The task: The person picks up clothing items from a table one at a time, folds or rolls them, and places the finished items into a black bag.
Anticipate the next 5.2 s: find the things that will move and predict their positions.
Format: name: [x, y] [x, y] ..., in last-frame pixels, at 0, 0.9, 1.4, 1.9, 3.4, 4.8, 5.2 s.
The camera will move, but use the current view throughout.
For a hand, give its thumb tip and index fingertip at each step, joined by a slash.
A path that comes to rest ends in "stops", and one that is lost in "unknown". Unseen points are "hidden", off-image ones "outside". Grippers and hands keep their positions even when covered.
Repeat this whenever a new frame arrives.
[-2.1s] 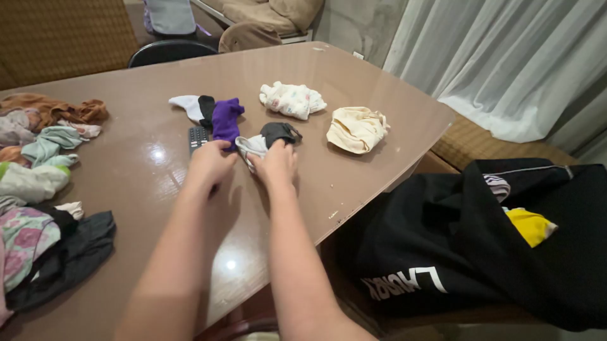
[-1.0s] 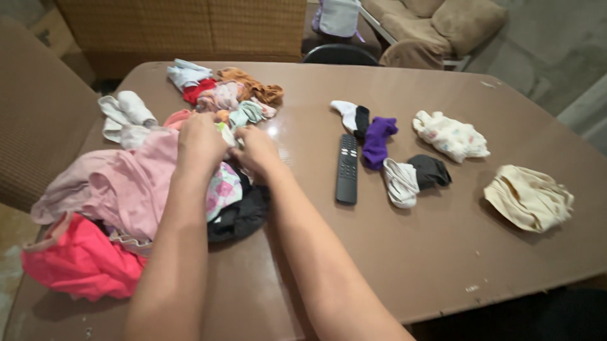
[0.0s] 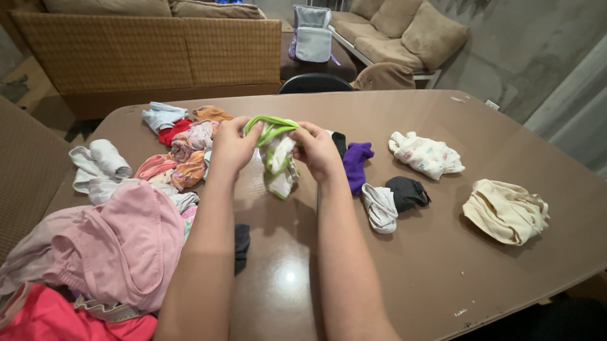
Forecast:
white underwear with green trim: [277, 154] [271, 153] [263, 148] [269, 133] [247, 129] [247, 162] [244, 157]
left hand: [260, 125]/[256, 127] [259, 128]/[253, 122] [253, 120]/[257, 110] [254, 88]/[250, 89] [200, 125]/[220, 110] [231, 151]/[246, 142] [226, 151]/[243, 142]
right hand: [293, 134]/[287, 130] [299, 120]/[301, 121] [310, 106]/[304, 106] [293, 102]/[287, 101] [294, 134]/[285, 133] [275, 167]/[277, 157] [280, 167]/[274, 162]

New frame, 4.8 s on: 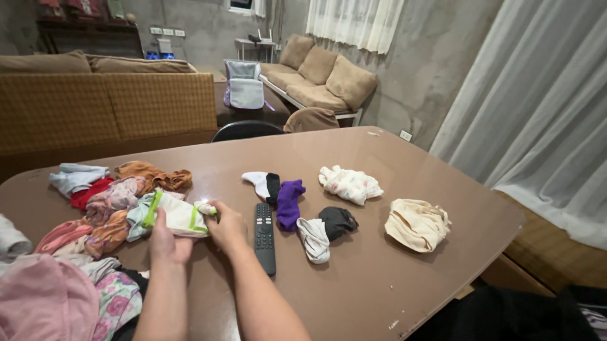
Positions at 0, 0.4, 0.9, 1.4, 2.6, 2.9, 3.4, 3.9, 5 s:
white underwear with green trim: [180, 215] [176, 212] [179, 208] [173, 211] [194, 207] [192, 205] [306, 204] [327, 231] [322, 226]
left hand: [157, 208]/[175, 196] [152, 209]/[171, 197] [158, 207]/[180, 193] [155, 209]/[174, 193] [195, 208]/[179, 191] [194, 212]/[169, 194] [303, 212]/[301, 194] [319, 243]/[313, 232] [311, 240]/[307, 230]
right hand: [208, 217]/[210, 207] [214, 216]/[207, 212] [206, 212]/[212, 192] [192, 216]/[205, 196] [200, 210]/[211, 200] [199, 209]/[201, 209] [309, 213]/[319, 205] [328, 248]/[338, 236] [314, 231]/[318, 226]

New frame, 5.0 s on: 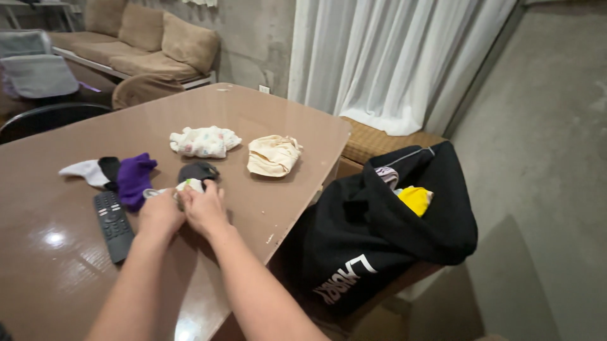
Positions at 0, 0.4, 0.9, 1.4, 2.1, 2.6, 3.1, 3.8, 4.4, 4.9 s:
white underwear with green trim: [190, 188] [185, 197] [190, 194] [173, 196] [184, 190] [182, 190] [201, 189] [381, 154] hidden hidden
light gray folded garment: [156, 194] [174, 208] [165, 209] [144, 196] [166, 202] [167, 195] [191, 199] [378, 161] [423, 198] hidden
dark gray folded garment: [197, 172] [197, 172] [197, 172] [197, 172] [197, 172] [202, 175] [213, 182] [394, 137] [435, 191] [429, 198]
left hand: [183, 205]/[177, 198] [174, 211]/[166, 186] [157, 207]/[152, 182] [179, 205]/[169, 189] [168, 205]/[157, 194] [180, 201]/[160, 193] [190, 173]/[190, 174] [362, 130]/[371, 136] [367, 169]/[362, 159] [331, 142]/[329, 129]
right hand: [181, 194]/[185, 189] [185, 197]/[187, 180] [191, 202]/[195, 176] [182, 199]/[175, 178] [174, 220]/[181, 174] [180, 209]/[183, 188] [194, 208]/[195, 191] [377, 168]/[388, 148] [399, 202]/[405, 194] [362, 150]/[375, 126]

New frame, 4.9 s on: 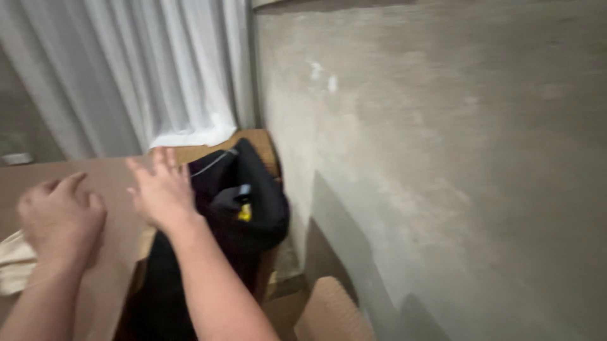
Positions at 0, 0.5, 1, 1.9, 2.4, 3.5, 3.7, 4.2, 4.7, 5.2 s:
left hand: [94, 197]/[84, 183] outside outside unknown
right hand: [131, 190]/[133, 159] outside outside unknown

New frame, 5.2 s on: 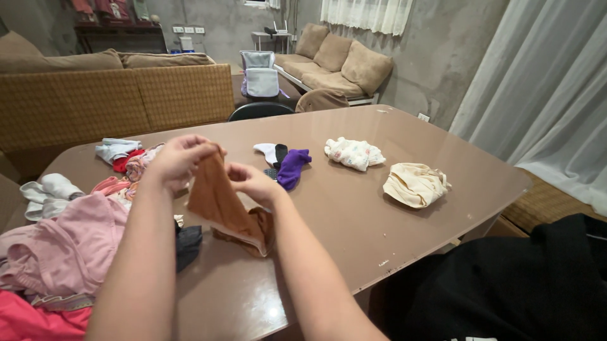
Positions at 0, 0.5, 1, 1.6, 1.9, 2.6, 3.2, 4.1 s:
rust orange shorts: [226, 207] [215, 193] [209, 205] [225, 204] [227, 200] [232, 210] [311, 180] [380, 184]
black remote control: [271, 174] [271, 174] [271, 174] hidden hidden hidden [255, 177] hidden
left hand: [215, 150]/[215, 148] [169, 127]/[176, 131] [213, 182]/[209, 177] [192, 178]/[190, 174] [178, 165]/[190, 164] [190, 176]/[192, 178] [270, 121]/[268, 121] [351, 148]/[345, 151]
right hand: [225, 187]/[219, 171] [241, 176]/[243, 172] [230, 234]/[229, 223] [257, 177]/[271, 173] [281, 176]/[273, 163] [296, 177]/[292, 171] [391, 160]/[389, 155] [464, 190]/[468, 193]

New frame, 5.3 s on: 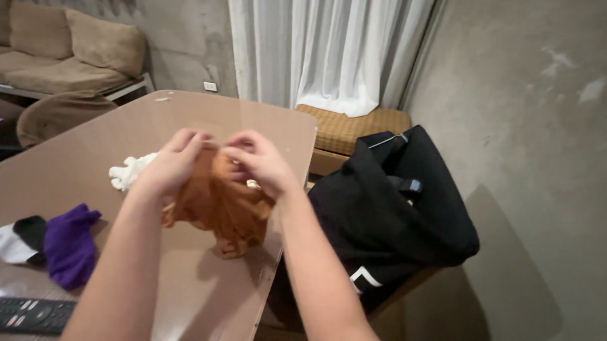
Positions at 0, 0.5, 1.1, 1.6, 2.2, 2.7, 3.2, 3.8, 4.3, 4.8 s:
rust orange shorts: [220, 199] [190, 211] [166, 222] [177, 211] [130, 187] [137, 187] [141, 198] [134, 209] [134, 201] [145, 233]
left hand: [203, 139]/[209, 140] [171, 160]/[186, 136] [152, 159]/[154, 158] [167, 174]/[175, 165] [115, 174]/[135, 166] [104, 185]/[124, 173] [104, 205]/[127, 188] [113, 201]/[139, 190] [117, 190]/[141, 182] [147, 195]/[155, 205]
right hand: [232, 152]/[232, 147] [204, 169]/[205, 166] [174, 181]/[155, 169] [177, 174]/[187, 161] [159, 197]/[153, 211] [165, 171]/[157, 174] [183, 184]/[168, 170] [158, 195]/[159, 172] [153, 210]/[145, 173] [143, 212]/[137, 204]

